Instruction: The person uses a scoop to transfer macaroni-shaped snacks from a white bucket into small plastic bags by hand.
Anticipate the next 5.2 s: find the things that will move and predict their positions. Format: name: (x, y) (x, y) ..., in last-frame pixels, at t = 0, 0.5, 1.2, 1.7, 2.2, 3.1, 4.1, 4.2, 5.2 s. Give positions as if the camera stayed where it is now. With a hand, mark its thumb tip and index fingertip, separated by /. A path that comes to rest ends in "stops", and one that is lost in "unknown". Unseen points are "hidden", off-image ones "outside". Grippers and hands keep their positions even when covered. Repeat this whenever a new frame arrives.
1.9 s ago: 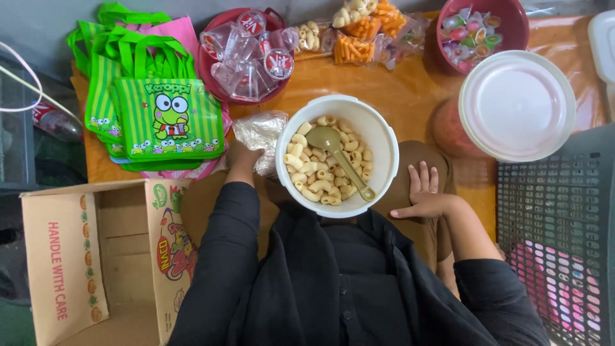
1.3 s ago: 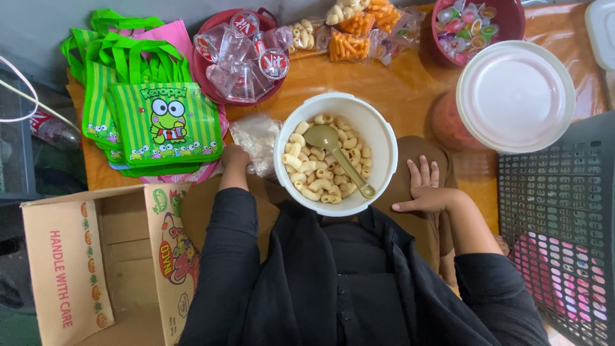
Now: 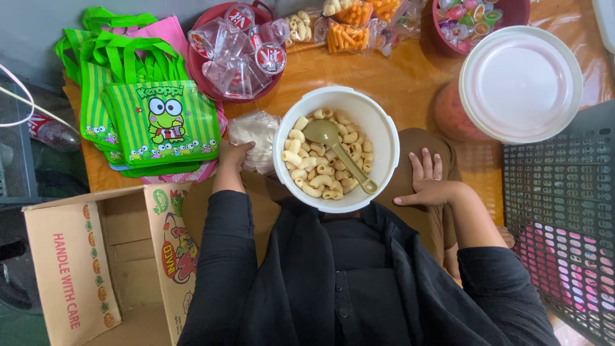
olive green plastic scoop: (338, 150) (338, 150) (338, 150) (338, 150) (338, 150) (338, 150) (331, 149) (334, 149) (385, 156)
small clear plastic bag: (253, 137) (253, 139) (230, 159) (291, 181) (313, 168) (321, 256) (239, 208) (253, 200) (299, 163)
left hand: (251, 143)/(235, 143) (246, 131)/(247, 134) (241, 163)/(227, 147) (290, 177)/(281, 172) (254, 202)/(251, 185) (333, 287)/(334, 230) (259, 200)/(212, 164) (271, 200)/(222, 157) (319, 169)/(287, 139)
right hand: (392, 206)/(416, 155) (392, 205)/(416, 156) (393, 162)/(414, 120) (321, 180)/(323, 186) (343, 173)/(348, 161) (342, 278)/(330, 276) (322, 185)/(309, 178) (325, 178)/(313, 172) (398, 144)/(393, 142)

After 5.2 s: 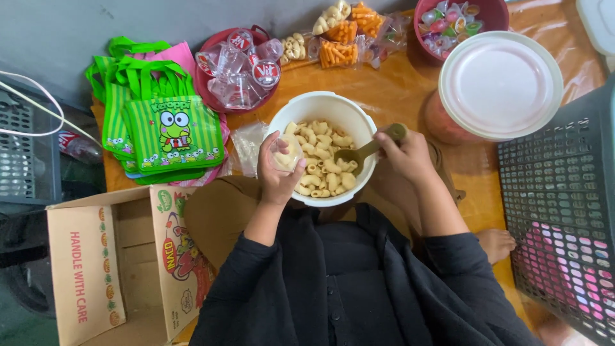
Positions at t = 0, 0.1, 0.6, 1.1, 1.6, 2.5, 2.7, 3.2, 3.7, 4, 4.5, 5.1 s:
olive green plastic scoop: (368, 148) (368, 150) (372, 141) (344, 146) (347, 160) (341, 144) (350, 135) (354, 160) (377, 137) (343, 144) (355, 158) (376, 140)
right hand: (379, 137)/(375, 135) (389, 134)/(383, 134) (410, 125)/(400, 127) (376, 166)/(378, 159) (366, 154)/(364, 153) (377, 165)/(374, 154) (391, 158)/(385, 149) (375, 144)/(370, 147) (423, 129)/(412, 129) (378, 171)/(384, 161) (377, 148)/(373, 147) (432, 131)/(421, 131)

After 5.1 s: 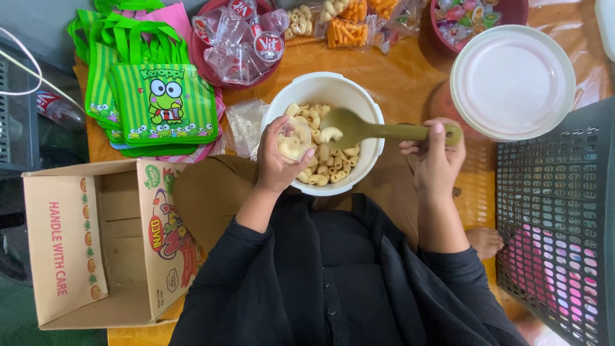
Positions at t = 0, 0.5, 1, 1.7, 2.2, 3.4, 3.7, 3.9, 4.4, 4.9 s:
olive green plastic scoop: (384, 131) (376, 128) (370, 143) (356, 153) (379, 131) (358, 154) (387, 138) (386, 134) (371, 133) (357, 140)
left hand: (315, 150)/(288, 116) (307, 144)/(286, 116) (306, 143)/(288, 117) (306, 144)/(287, 118) (314, 149)/(290, 117) (310, 149)/(288, 117) (313, 150)/(288, 118) (316, 152)/(290, 118) (303, 143)/(289, 118) (310, 148)/(282, 114)
right hand: (443, 126)/(431, 124) (411, 138)/(403, 130) (397, 135)/(390, 136) (381, 144)/(375, 146) (432, 137)/(423, 133) (393, 130)/(385, 136) (449, 130)/(432, 132) (452, 161)/(438, 154) (395, 142)/(392, 139) (388, 130)/(383, 132)

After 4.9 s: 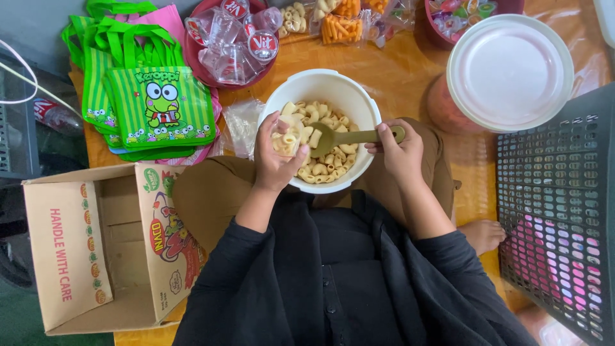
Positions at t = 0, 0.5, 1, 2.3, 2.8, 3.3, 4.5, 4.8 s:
olive green plastic scoop: (354, 137) (372, 120) (347, 130) (368, 131) (345, 134) (343, 152) (353, 130) (352, 129)
left hand: (306, 147)/(276, 114) (307, 148)/(277, 113) (307, 149)/(277, 116) (306, 150)/(274, 115) (310, 151)/(276, 116) (283, 137)/(283, 122) (310, 150)/(279, 116) (298, 141)/(290, 120)
right hand: (385, 126)/(379, 128) (434, 130)/(425, 127) (403, 155)/(396, 151) (417, 128)/(410, 128) (395, 163)/(388, 160) (365, 151)/(362, 150) (400, 161)/(391, 153) (364, 148)/(359, 141)

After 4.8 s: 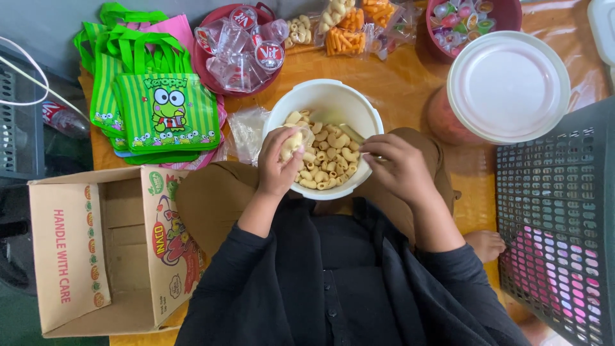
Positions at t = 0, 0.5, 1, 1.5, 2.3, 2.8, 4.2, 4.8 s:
olive green plastic scoop: (356, 136) (325, 122) stops
small clear plastic bag: (294, 142) (302, 151) (317, 153) (324, 138) (319, 148) (323, 151) (316, 147) (311, 155)
left hand: (302, 147)/(295, 127) (308, 158)/(302, 122) (320, 157)/(299, 110) (330, 164)/(315, 135) (333, 176)/(325, 146) (324, 181)/(320, 145) (316, 144)/(315, 129) (313, 147)/(316, 134)
right hand: (367, 155)/(362, 148) (311, 167)/(301, 142) (326, 134)/(321, 133) (342, 122)/(333, 111) (336, 138)/(330, 131) (340, 137)/(334, 129) (322, 145)/(324, 144) (312, 151)/(314, 145)

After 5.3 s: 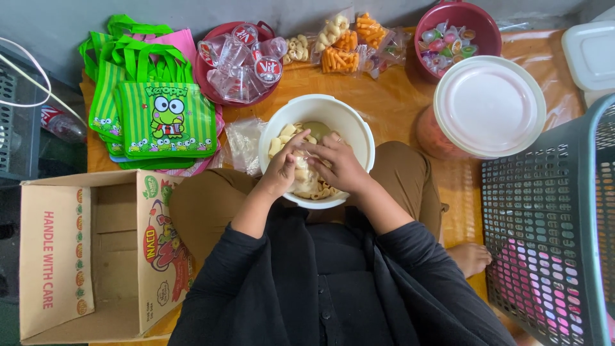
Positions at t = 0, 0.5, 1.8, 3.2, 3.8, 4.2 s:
small clear plastic bag: (304, 168) (307, 168) (305, 161) (307, 152) stops
left hand: (290, 157)/(308, 128) (315, 174)/(311, 142) (312, 151)/(310, 135) (300, 144)/(298, 138) (307, 149)/(306, 145) (300, 147)/(302, 145)
right hand: (309, 159)/(300, 148) (311, 158)/(325, 164) (314, 145)/(314, 144) (319, 139)/(322, 138) (315, 144)/(316, 144) (315, 145)/(316, 145)

